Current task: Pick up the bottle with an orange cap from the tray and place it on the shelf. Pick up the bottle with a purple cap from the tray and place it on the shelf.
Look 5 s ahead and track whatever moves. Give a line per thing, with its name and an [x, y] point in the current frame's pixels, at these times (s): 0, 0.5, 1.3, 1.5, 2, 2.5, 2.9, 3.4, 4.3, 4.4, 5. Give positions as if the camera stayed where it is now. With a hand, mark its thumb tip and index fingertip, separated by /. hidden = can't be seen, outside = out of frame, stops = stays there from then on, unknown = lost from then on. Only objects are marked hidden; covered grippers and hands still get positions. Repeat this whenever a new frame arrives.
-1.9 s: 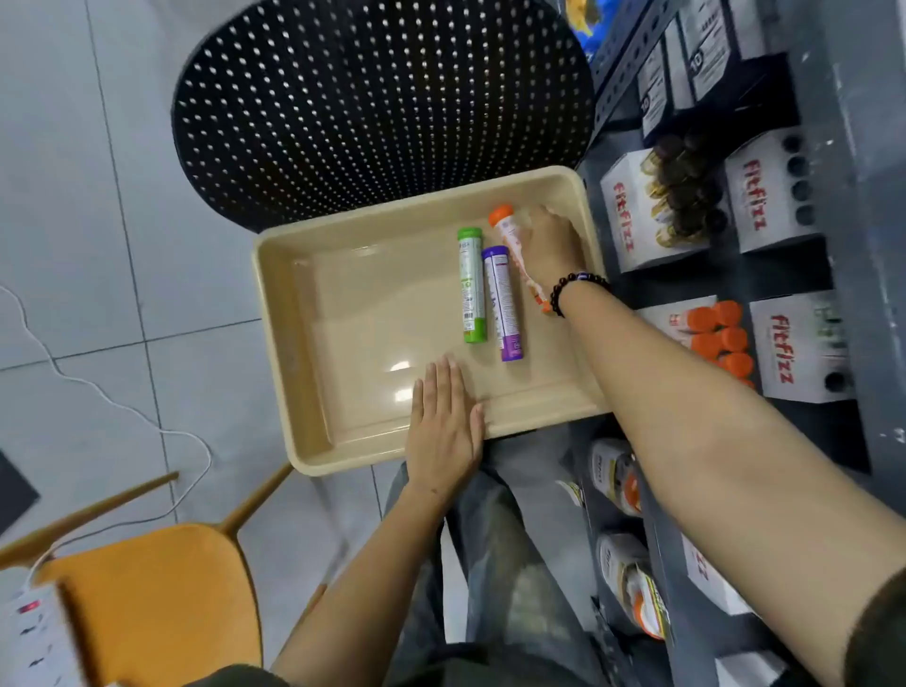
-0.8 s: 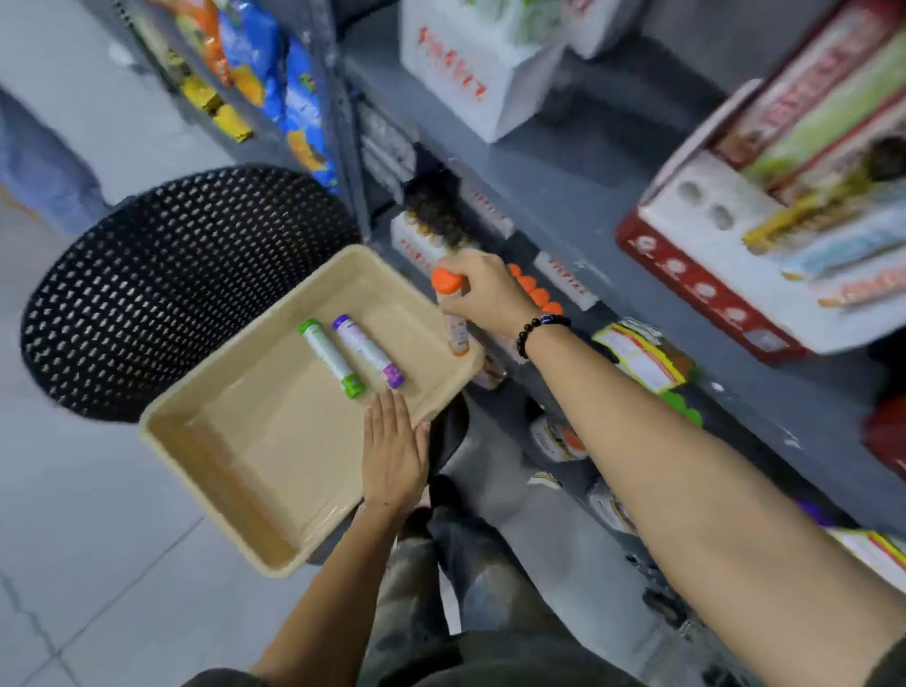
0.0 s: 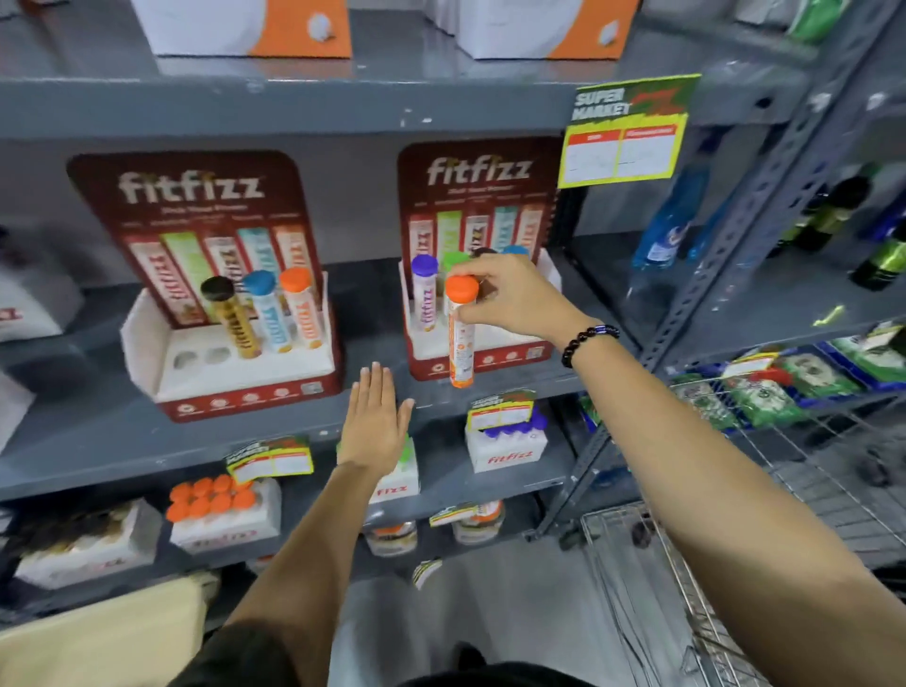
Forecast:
orange-capped tube bottle: [462, 333] [505, 300] [528, 271] [537, 268] [536, 272] [532, 282] [532, 280] [528, 286] stops
left hand: [404, 398]/[380, 368] [411, 388]/[384, 364] [413, 387]/[387, 361] [414, 387]/[386, 362] [414, 387]/[387, 360] [413, 387]/[386, 360] [413, 388]/[386, 362] [350, 459]/[316, 429] outside outside outside
right hand: [459, 314]/[455, 293] [514, 293]/[499, 263] [544, 246]/[532, 228] [551, 239]/[535, 218] [548, 244]/[533, 224] [540, 260]/[528, 241] [539, 262]/[527, 240] [384, 326]/[373, 289] outside outside outside

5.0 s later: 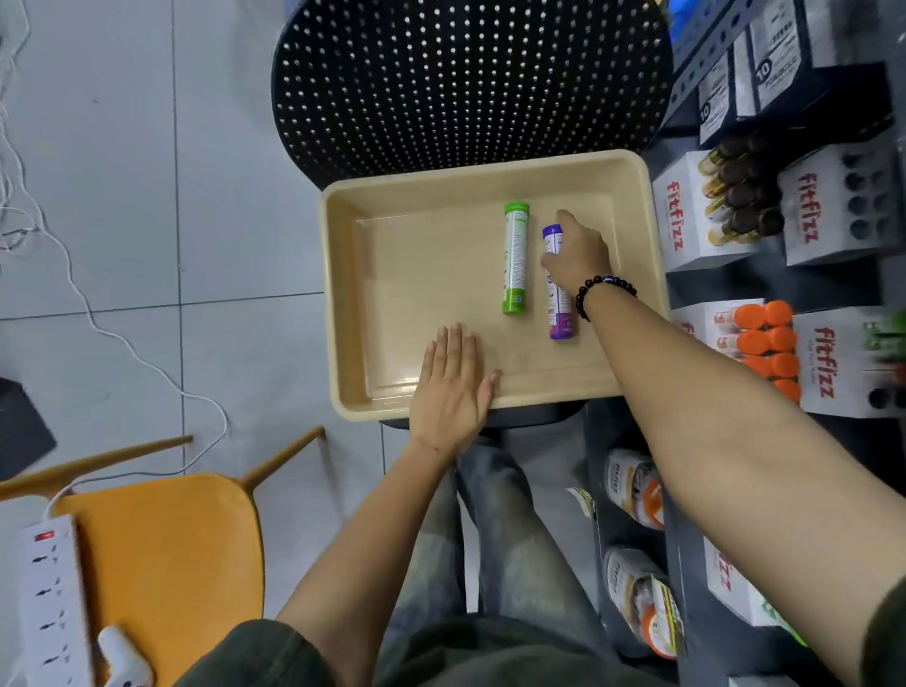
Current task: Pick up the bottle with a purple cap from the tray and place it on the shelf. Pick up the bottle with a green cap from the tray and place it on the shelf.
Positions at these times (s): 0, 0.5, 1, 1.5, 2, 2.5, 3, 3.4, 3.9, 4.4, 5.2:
purple-capped tube bottle: [558, 282] [648, 290] outside hidden hidden outside outside outside outside stops
left hand: [490, 370]/[464, 340] [510, 382]/[483, 328] [853, 430]/[793, 354] outside outside outside outside outside outside [589, 348]/[559, 290] [484, 364]/[459, 336]
right hand: [552, 254]/[560, 227] [666, 291]/[660, 251] outside unknown

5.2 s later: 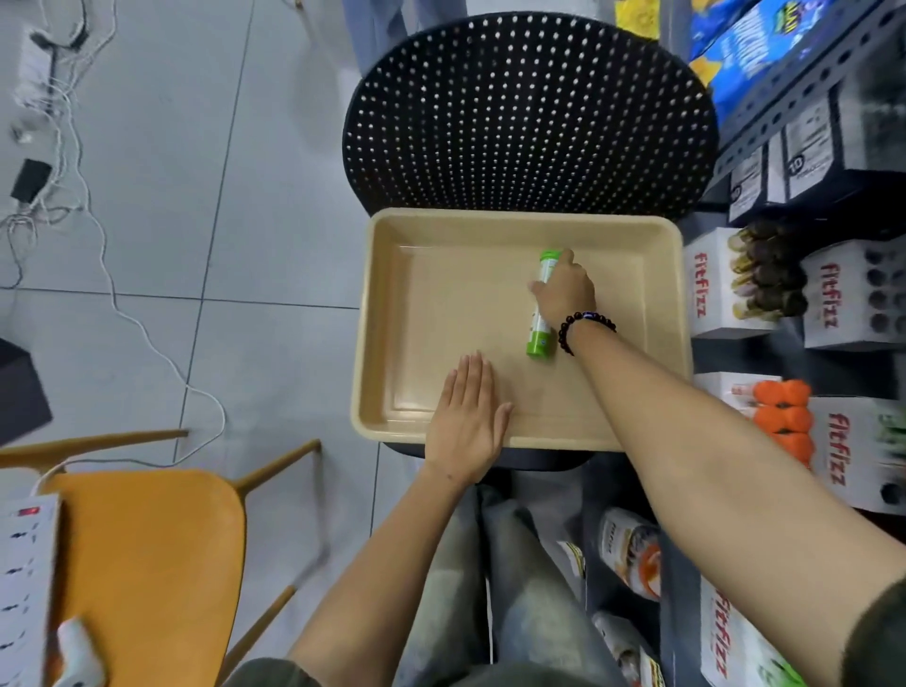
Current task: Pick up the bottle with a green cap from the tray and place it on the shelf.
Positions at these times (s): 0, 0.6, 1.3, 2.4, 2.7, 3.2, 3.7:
green-capped tube bottle: [544, 303] [817, 320] hidden hidden hidden hidden hidden
left hand: [505, 401]/[482, 370] [574, 404]/[546, 366] outside outside outside outside outside
right hand: [537, 282]/[561, 265] [718, 277]/[745, 213] unknown

